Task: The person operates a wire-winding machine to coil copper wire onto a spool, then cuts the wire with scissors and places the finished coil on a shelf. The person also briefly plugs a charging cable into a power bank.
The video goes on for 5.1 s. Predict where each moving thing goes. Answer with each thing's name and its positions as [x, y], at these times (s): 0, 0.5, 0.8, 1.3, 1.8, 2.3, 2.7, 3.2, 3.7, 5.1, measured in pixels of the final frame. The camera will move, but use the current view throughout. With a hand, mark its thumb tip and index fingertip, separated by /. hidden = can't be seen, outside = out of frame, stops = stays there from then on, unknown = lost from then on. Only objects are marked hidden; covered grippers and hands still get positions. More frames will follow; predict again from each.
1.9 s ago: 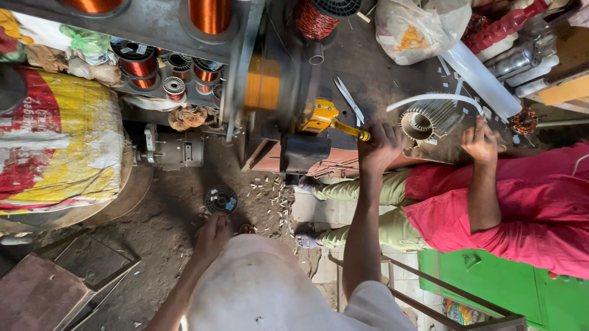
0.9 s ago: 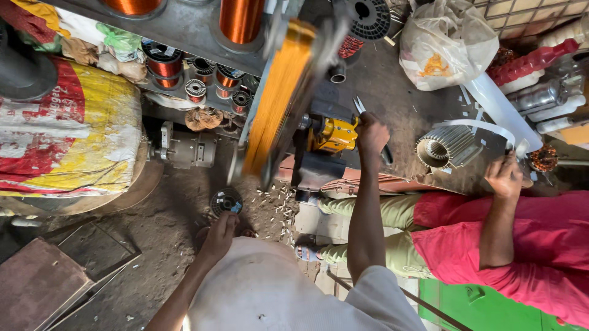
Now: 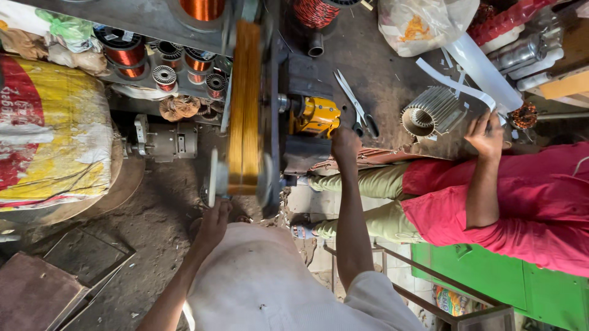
winding machine arm with copper coil: [250, 109] [254, 87] [259, 97] [259, 97] [259, 97] [266, 69] [273, 57] [268, 58] [269, 55] [251, 58]
white tying string: hidden hidden hidden hidden hidden hidden [332, 96] [320, 82] [333, 88] [297, 35]
left hand: [226, 204]/[229, 206] [228, 212]/[230, 211] [228, 219]/[230, 219] [221, 220]/[225, 221] [233, 127]/[240, 124] [244, 136]/[241, 135] [238, 143]/[236, 144] [235, 145]/[235, 145] [231, 139]/[237, 129] [237, 133]/[238, 120]
right hand: [335, 134]/[335, 135] [330, 144]/[334, 136] [305, 204]/[302, 198] [240, 193]/[229, 184] [237, 214]/[229, 203] [276, 210]/[274, 202] [362, 87]/[360, 83] [324, 91]/[325, 90] [338, 89]/[339, 86] [303, 70]/[305, 58]

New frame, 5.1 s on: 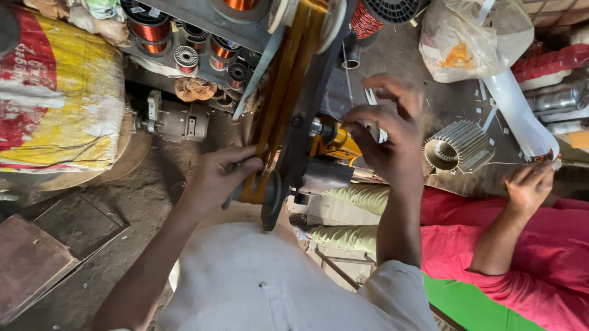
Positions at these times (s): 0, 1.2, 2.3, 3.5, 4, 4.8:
winding machine arm with copper coil: [290, 103] [265, 111] [293, 109] stops
white tying string: [350, 87] [271, 153] [274, 130] [277, 138] [269, 131] [268, 138]
left hand: [258, 164]/[261, 145] [265, 176]/[255, 154] [243, 146]/[248, 139] [268, 145]/[265, 136] [271, 147]/[270, 136] [270, 151]/[269, 144]
right hand: [347, 121]/[353, 113] [286, 153]/[278, 143] [300, 135]/[299, 120] [289, 148]/[286, 132] [280, 136]/[268, 111] [281, 143]/[270, 122]

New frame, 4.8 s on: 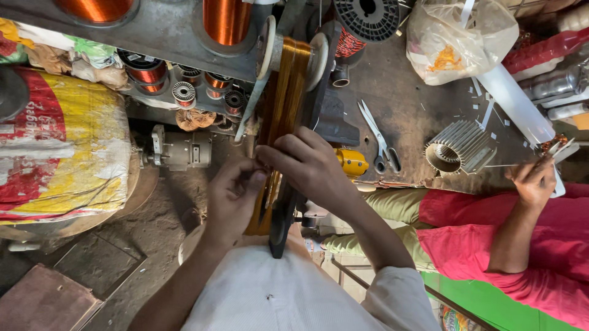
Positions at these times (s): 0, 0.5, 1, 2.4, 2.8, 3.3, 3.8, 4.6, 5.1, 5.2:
white tying string: [261, 164] [260, 172] [282, 158] [279, 163] [284, 149] [275, 163] [267, 165] [269, 162] [277, 159] [277, 158]
left hand: [264, 175]/[264, 168] [272, 191]/[273, 180] [259, 182]/[245, 159] [254, 174]/[259, 164] [274, 165]/[277, 150] [268, 167]/[264, 159] [263, 175]/[261, 162] [269, 169]/[264, 158] [273, 162]/[270, 154] [273, 161]/[268, 155]
right hand: [274, 168]/[262, 149] [270, 173]/[253, 150] [291, 156]/[292, 145] [292, 165]/[293, 155] [285, 168]/[285, 154] [286, 167]/[283, 155] [279, 169]/[268, 148] [277, 168]/[274, 153] [283, 164]/[284, 154] [283, 159]/[288, 149]

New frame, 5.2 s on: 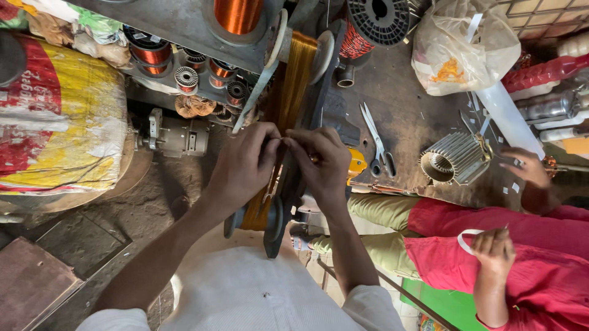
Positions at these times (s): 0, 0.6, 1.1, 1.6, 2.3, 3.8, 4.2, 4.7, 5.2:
black-handled scissors: [378, 143] [378, 143] [378, 143] [378, 143] [388, 155] [242, 209] [374, 245] [386, 101] [406, 101]
white tying string: [283, 139] [287, 143] [287, 147] [299, 141] [292, 144] [291, 120] [277, 103] [301, 85] [316, 74]
left hand: [278, 141]/[274, 135] [281, 150]/[277, 138] [279, 158]/[278, 136] [273, 160]/[276, 141] [254, 184]/[254, 174] [240, 172]/[226, 174] [228, 132]/[219, 122] [407, 100]/[412, 94] [369, 107]/[371, 105]
right hand: [288, 141]/[294, 130] [291, 151]/[292, 142] [295, 150]/[295, 138] [330, 142]/[333, 129] [387, 174]/[389, 166] [225, 263]/[231, 233] [328, 295]/[332, 227] [370, 135]/[392, 116] [381, 126]/[393, 112]

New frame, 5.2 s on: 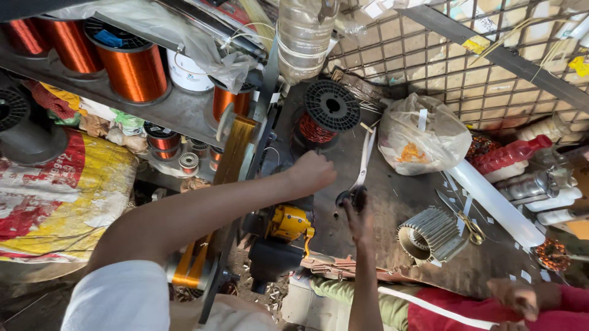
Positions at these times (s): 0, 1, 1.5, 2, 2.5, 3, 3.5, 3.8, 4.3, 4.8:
black-handled scissors: [361, 177] [304, 204] stops
left hand: [321, 179]/[322, 178] [152, 274]/[186, 261] [168, 325]/outside outside [177, 249]/[180, 240] [200, 229]/[202, 217] [154, 234]/[159, 229] [153, 308]/[176, 270] [166, 304]/[179, 288] [180, 280]/[196, 235]
right hand: [344, 200]/[355, 188] [292, 293]/[280, 290] outside outside outside [271, 316]/[271, 302] [248, 307]/[238, 300] [192, 324]/[196, 302] [182, 330]/[178, 320] outside/[191, 323]

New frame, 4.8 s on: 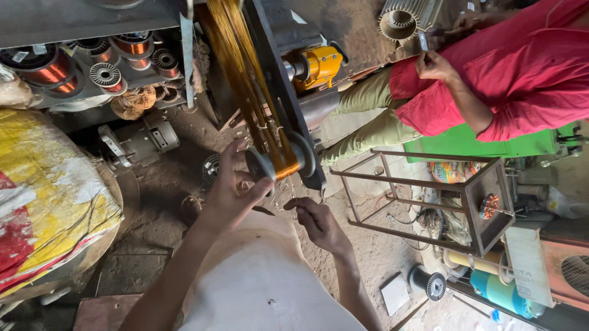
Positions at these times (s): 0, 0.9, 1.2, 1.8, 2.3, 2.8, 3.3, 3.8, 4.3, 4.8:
winding machine arm with copper coil: [253, 75] [252, 60] [292, 79] [283, 66] [261, 82] [266, 90] stops
left hand: [270, 183]/[240, 139] [279, 223]/[284, 216] [257, 205]/[264, 203] [307, 213]/[315, 184] [257, 182]/[264, 177] [280, 214]/[280, 214] [279, 250]/[279, 241] [304, 235]/[312, 217] [294, 242]/[294, 235] [294, 246]/[292, 240]
right hand: [299, 209]/[289, 206] [280, 201]/[270, 190] [298, 193]/[275, 172] [297, 211]/[287, 207] [288, 213]/[279, 209] [316, 212]/[312, 209] [312, 231]/[295, 223] [311, 239]/[306, 242] [309, 248]/[307, 244] [305, 249]/[305, 248]

